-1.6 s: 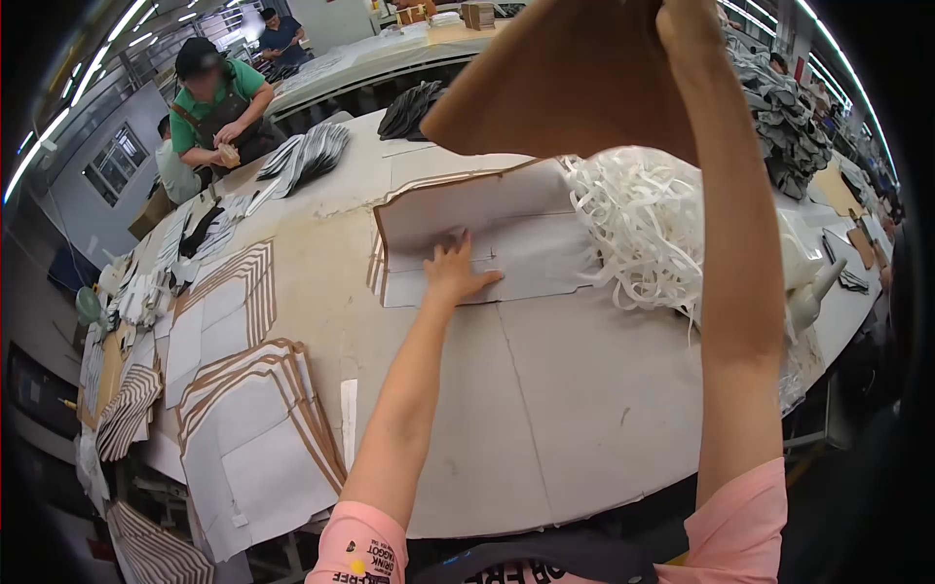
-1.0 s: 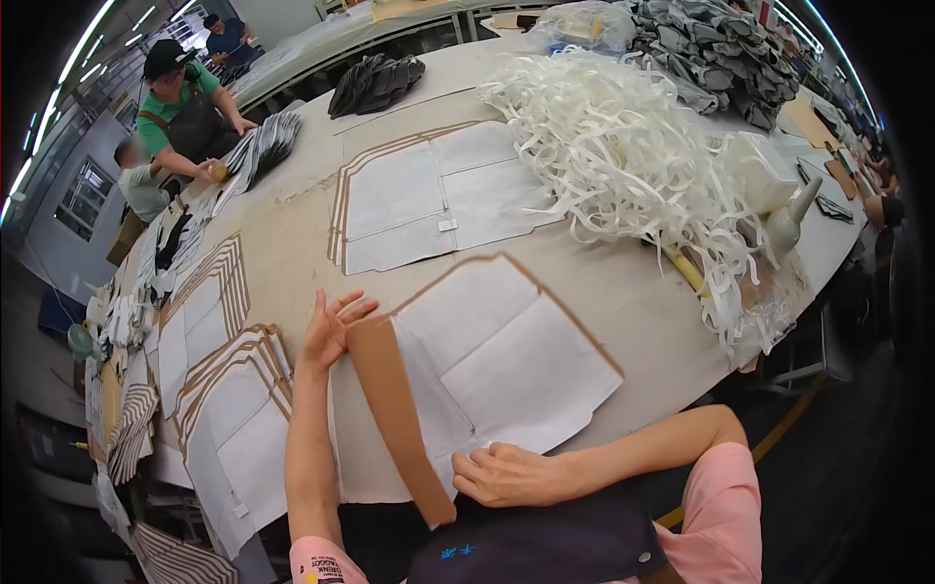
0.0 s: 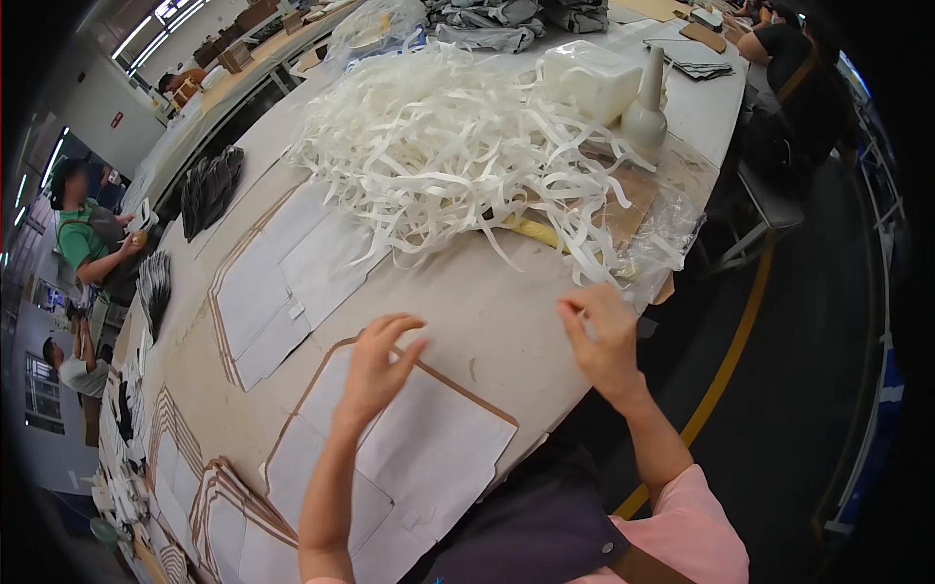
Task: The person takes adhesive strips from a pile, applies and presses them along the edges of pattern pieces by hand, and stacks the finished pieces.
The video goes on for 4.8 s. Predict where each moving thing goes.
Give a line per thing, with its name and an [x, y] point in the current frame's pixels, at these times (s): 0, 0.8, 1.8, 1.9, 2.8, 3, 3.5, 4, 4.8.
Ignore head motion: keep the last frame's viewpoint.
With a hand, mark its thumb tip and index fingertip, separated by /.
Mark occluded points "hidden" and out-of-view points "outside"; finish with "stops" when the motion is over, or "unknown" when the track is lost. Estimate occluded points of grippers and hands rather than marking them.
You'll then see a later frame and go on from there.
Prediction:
white adhesive strip: hidden [542, 377] [299, 493] [309, 501] [291, 420] [289, 420] [292, 418] [292, 417] [296, 410]
left hand: [421, 343]/[420, 323] [501, 393]/[496, 392] [249, 502]/[228, 488] [249, 519]/[214, 511] [279, 438]/[282, 442] [278, 437]/[279, 444] [280, 435]/[279, 447] [283, 437]/[280, 446] [310, 437]/[293, 418]
right hand: [562, 313]/[567, 305] [488, 205]/[478, 179] [328, 498]/[341, 502] [324, 499]/[338, 504] [299, 399]/[313, 399] [295, 404]/[306, 398] [300, 396]/[311, 392] stops

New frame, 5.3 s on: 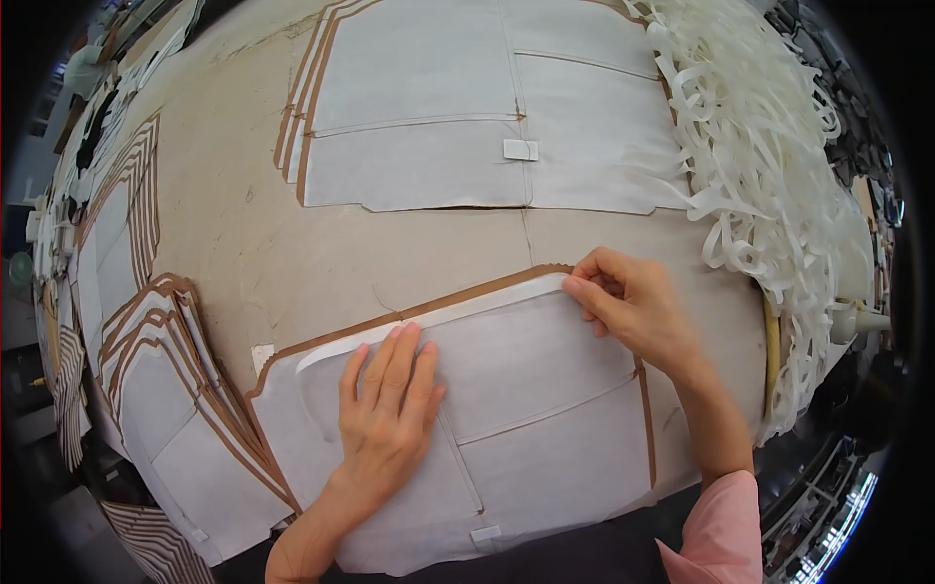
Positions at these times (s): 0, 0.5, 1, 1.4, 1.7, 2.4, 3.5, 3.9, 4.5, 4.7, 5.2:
white pattern piece with brown edges: [456, 426] [458, 428] [463, 424] [465, 426] [465, 426] [465, 426] [570, 424] stops
white adhesive strip: [431, 318] [451, 316] [472, 310] [482, 311] [478, 315] [452, 329] [620, 340] [630, 330] [604, 315] [593, 315] [596, 327]
left hand: [429, 387]/[429, 347] [507, 369]/[517, 319] [555, 352]/[570, 293] [563, 344]/[578, 287] [570, 344]/[593, 294] [590, 356]/[615, 305] [559, 336]/[538, 308] [608, 337]/[595, 334] [454, 313]/[442, 321] stops
right hand: [572, 284]/[579, 294] [570, 280]/[581, 284] [613, 300]/[618, 306] [612, 295]/[618, 304] [618, 298]/[624, 304] [632, 308]/[644, 297] [629, 351]/[630, 342] [623, 357]/[624, 331] [619, 358]/[614, 322] [616, 359]/[609, 321] [494, 359]/[478, 316]

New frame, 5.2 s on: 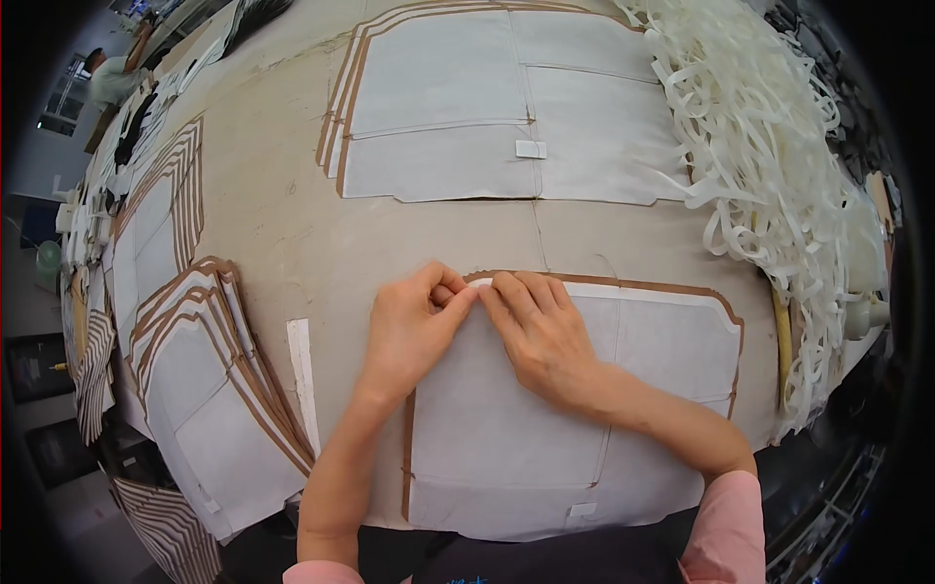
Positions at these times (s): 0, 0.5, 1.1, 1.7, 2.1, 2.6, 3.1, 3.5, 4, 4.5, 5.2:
white pattern piece with brown edges: [584, 406] [584, 406] [584, 406] [582, 414] [575, 394] [270, 503] [221, 409] [213, 409] [203, 461] stops
white pattern piece with brown edges: [519, 109] [519, 109] [519, 109] [519, 109] [519, 109] [519, 109] [519, 109] [519, 93] outside [506, 301] [536, 403]
white adhesive strip: [592, 291] [570, 298] [578, 308] [605, 351] [605, 351] [605, 351] [605, 351] hidden hidden hidden hidden
left hand: [468, 290]/[460, 293] [429, 318]/[428, 324] [401, 364]/[389, 355] [386, 429]/[392, 399] [437, 472]/[421, 457] [197, 527]/[187, 514] [176, 480]/[176, 474] [147, 414]/[132, 407] [519, 161]/[518, 109] [313, 235]/[353, 195] [365, 308]/[367, 289]
right hand: [507, 331]/[492, 289] [506, 331]/[484, 293] [487, 349]/[442, 319] [491, 365]/[435, 330] [712, 420]/[735, 401] [412, 482]/[419, 394] [304, 358]/[291, 343] [517, 197]/[507, 186] outside [517, 561]/[510, 569] [543, 567]/[546, 553]

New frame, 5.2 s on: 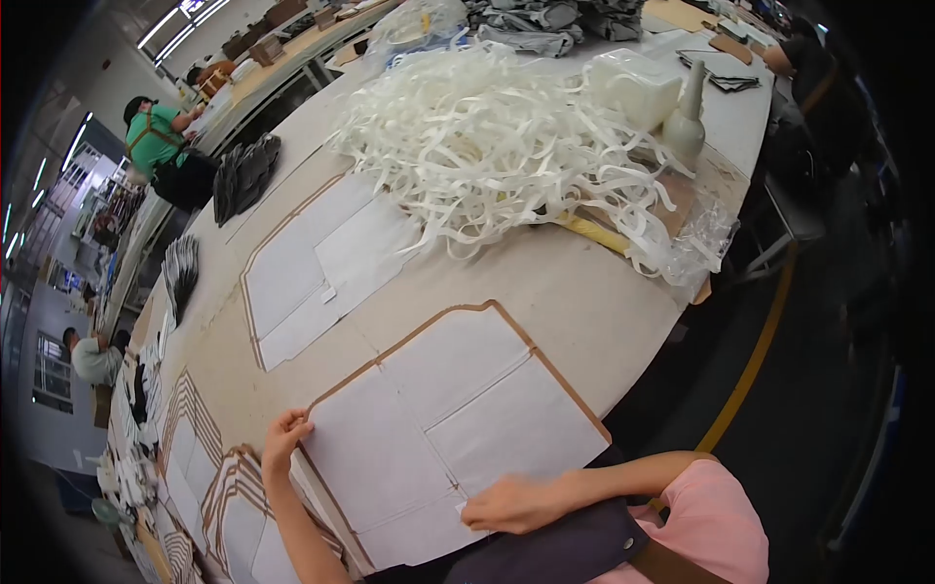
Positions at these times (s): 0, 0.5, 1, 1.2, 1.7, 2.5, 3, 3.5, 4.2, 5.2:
white adhesive strip: hidden [648, 261] [635, 263] [625, 272] [600, 290] [572, 344] [646, 312] [703, 259] [685, 330] [390, 389]
left hand: [310, 426]/[309, 417] [552, 319]/[559, 314] [622, 247]/[621, 253] [588, 245]/[597, 252] [599, 292]/[602, 300] [563, 345]/[576, 348] [659, 346]/[657, 356] [583, 215]/[584, 175] [661, 303]/[669, 277] [356, 407]/[363, 415]
right hand: [477, 530]/[475, 519] [648, 276]/[659, 259] [631, 248]/[634, 234] [644, 230]/[644, 232] [625, 226]/[607, 200] [642, 179]/[619, 151] [640, 269]/[646, 268] [715, 283]/[708, 292] [708, 343]/[679, 359] [412, 361]/[425, 363]

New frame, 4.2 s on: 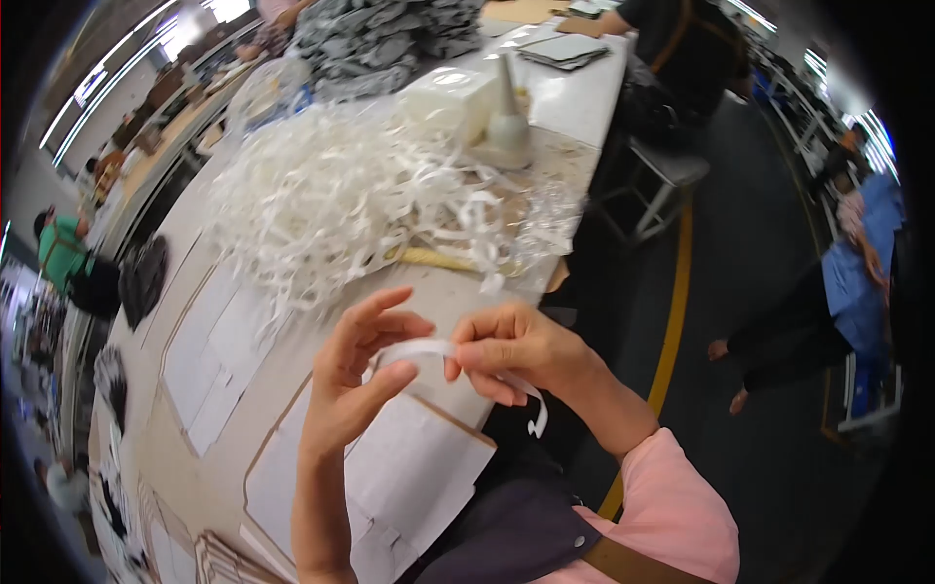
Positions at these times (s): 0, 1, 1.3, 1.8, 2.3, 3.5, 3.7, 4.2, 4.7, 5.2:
white pattern piece with brown edges: [368, 479] [368, 479] [368, 479] [368, 479] [368, 479] [368, 479] [357, 484] [351, 477] stops
white adhesive strip: [438, 347] [303, 442] [291, 432] [293, 435] [292, 434] [294, 423] [295, 426] [290, 424] stops
left hand: [400, 332]/[415, 303] [265, 470]/[275, 475] [257, 459]/[263, 466] [257, 458]/[260, 466] [257, 456]/[259, 465] [305, 459]/[281, 436] [304, 457]/[279, 431] [333, 409]/[308, 383] [339, 399]/[317, 373] [349, 395]/[327, 366]
right hand: [463, 354]/[448, 375] [291, 420]/[303, 419] [278, 413]/[289, 407] [283, 414]/[291, 405] [283, 413]/[292, 407] [312, 370]/[322, 370] [312, 367]/[325, 366] [312, 365]/[323, 364] [338, 357]/[347, 357] [340, 356]/[348, 356]

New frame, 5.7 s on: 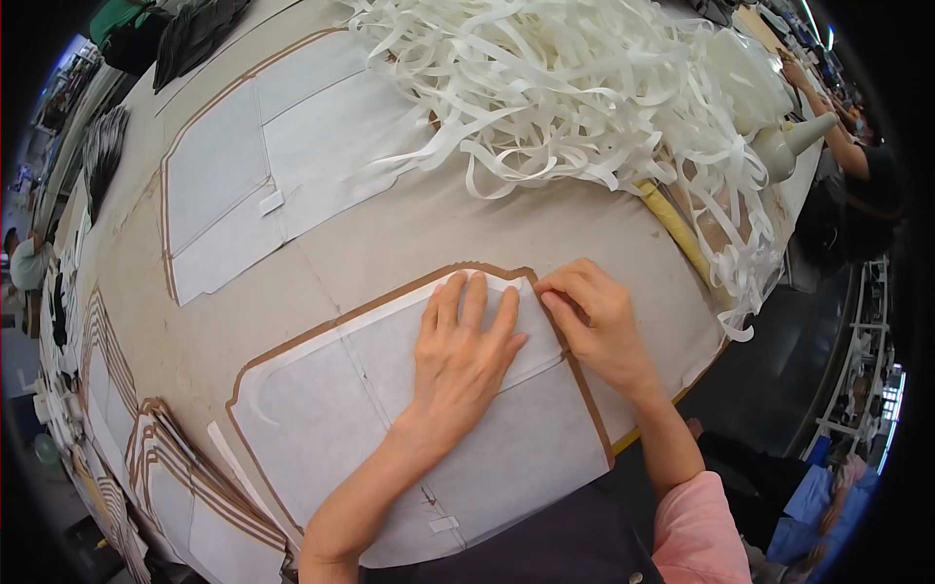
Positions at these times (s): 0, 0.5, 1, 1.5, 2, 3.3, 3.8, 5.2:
white pattern piece with brown edges: [412, 426] [407, 421] [408, 424] [408, 424] [408, 424] [408, 424] [408, 424] [388, 432]
white adhesive strip: [358, 321] [346, 329] [330, 337] [329, 336] [324, 338] [311, 344] [302, 352] [299, 394]
left hand: [513, 337]/[512, 292] [493, 361]/[487, 318] [279, 378]/[269, 371] [255, 367]/[255, 367] [254, 370]/[252, 376] [235, 395]/[240, 401] [232, 396]/[235, 404] [255, 511]/[258, 493]
right hand: [551, 298]/[546, 287] [538, 314]/[517, 287] [359, 356]/[331, 350] [375, 375]/[346, 348] [368, 372]/[333, 341] [291, 392]/[256, 372] [267, 408]/[233, 389] [305, 429]/[259, 406]

